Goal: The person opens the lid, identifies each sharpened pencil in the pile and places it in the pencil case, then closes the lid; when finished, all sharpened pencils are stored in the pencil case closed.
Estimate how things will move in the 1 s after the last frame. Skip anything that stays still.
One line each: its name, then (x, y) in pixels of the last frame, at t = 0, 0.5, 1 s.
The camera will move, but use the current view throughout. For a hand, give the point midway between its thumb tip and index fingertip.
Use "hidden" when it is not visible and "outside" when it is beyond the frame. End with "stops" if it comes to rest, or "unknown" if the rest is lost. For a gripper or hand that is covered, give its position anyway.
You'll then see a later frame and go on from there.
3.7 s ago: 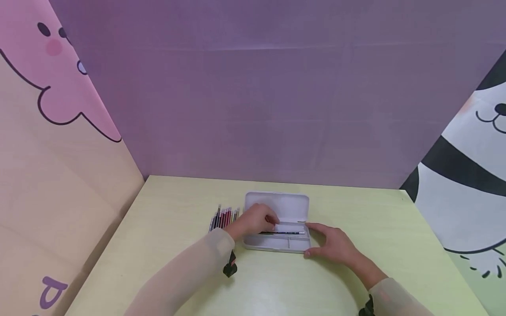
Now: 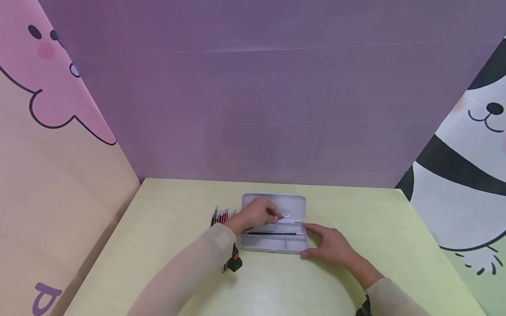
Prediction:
blue and silver striped pencil: (263, 224) (275, 230) (272, 232)
left hand: (287, 217) (300, 227) (299, 230)

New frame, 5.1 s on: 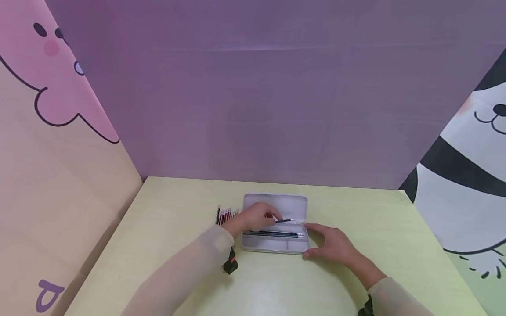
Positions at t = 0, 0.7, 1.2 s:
black pencil: (269, 223) (275, 233) (275, 232)
left hand: (286, 218) (292, 230) (291, 228)

